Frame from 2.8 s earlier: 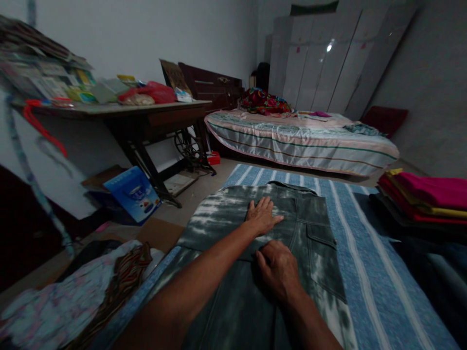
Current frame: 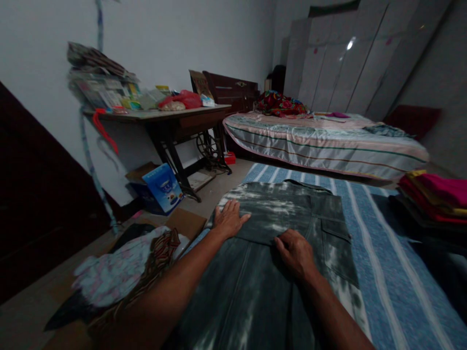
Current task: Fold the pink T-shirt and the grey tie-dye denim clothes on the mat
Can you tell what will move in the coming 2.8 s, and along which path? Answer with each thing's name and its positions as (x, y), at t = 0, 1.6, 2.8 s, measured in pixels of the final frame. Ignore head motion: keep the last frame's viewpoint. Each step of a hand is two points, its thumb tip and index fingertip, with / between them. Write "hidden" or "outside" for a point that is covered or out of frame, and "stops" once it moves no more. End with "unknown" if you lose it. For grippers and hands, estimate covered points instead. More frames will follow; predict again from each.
right hand: (278, 239)/(280, 248) (278, 237)/(280, 247) (308, 239)/(310, 232)

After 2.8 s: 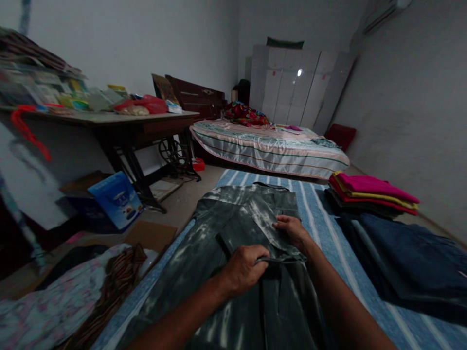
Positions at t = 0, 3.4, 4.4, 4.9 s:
grey tie-dye denim jacket: (241, 248) (245, 255) stops
left hand: (265, 265)/(270, 268) (241, 296)/(249, 294) (240, 330)/(259, 317) (244, 328)/(261, 314)
right hand: (272, 226)/(274, 221) (281, 199)/(280, 198) outside/(276, 347) outside/(276, 349)

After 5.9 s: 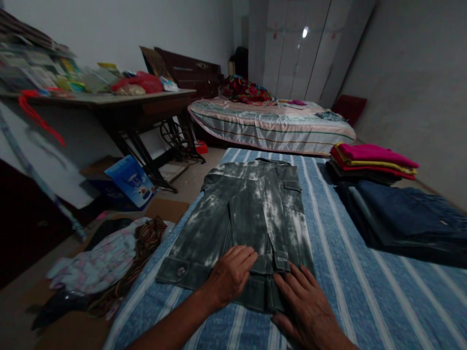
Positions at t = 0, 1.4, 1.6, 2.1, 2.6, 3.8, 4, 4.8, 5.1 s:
left hand: (244, 270)/(260, 257) (241, 239)/(244, 237) (224, 223)/(221, 221) (253, 260)/(261, 257) (253, 267)/(262, 263) (257, 252)/(265, 252) (263, 257)/(272, 258) (269, 262)/(276, 264) (268, 268)/(277, 266)

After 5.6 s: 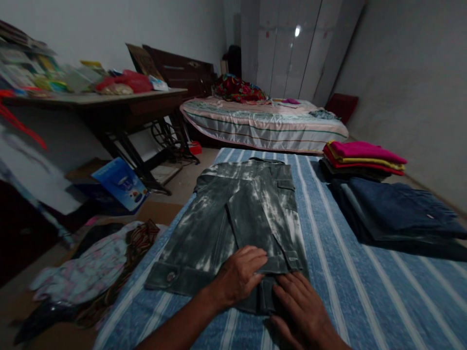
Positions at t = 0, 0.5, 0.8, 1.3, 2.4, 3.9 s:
left hand: (263, 275)/(270, 264) (259, 278)/(270, 262) (254, 282)/(270, 263) (247, 237)/(251, 238) (245, 232)/(246, 233) (264, 302)/(273, 242)
right hand: (280, 314)/(275, 293) (274, 293)/(271, 266) (274, 293)/(270, 268) (299, 273)/(292, 265) (250, 282)/(251, 264) (285, 242)/(275, 243)

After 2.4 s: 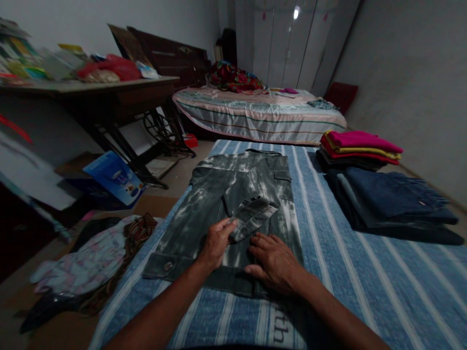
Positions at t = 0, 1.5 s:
left hand: (240, 222)/(241, 224) (258, 287)/(267, 231)
right hand: (245, 270)/(247, 253) (279, 231)/(269, 232)

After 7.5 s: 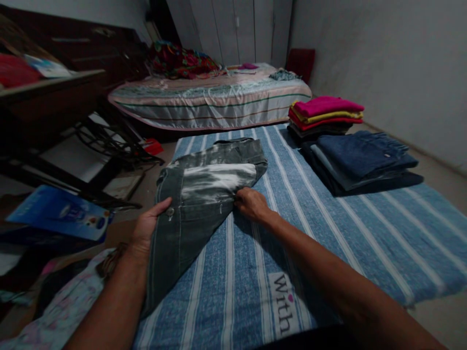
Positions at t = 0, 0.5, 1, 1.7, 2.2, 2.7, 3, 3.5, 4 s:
grey tie-dye denim jacket: (208, 199) (204, 197) (203, 194) (203, 197) (204, 196) (201, 202) (200, 201) (199, 198) (199, 209)
right hand: (238, 203)/(235, 202) (242, 182)/(238, 181) (232, 182)/(231, 182) (239, 182)/(238, 176) (240, 182)/(239, 176) (240, 183)/(238, 177) (239, 183)/(237, 177) (249, 177)/(245, 173) (289, 186)/(283, 185)

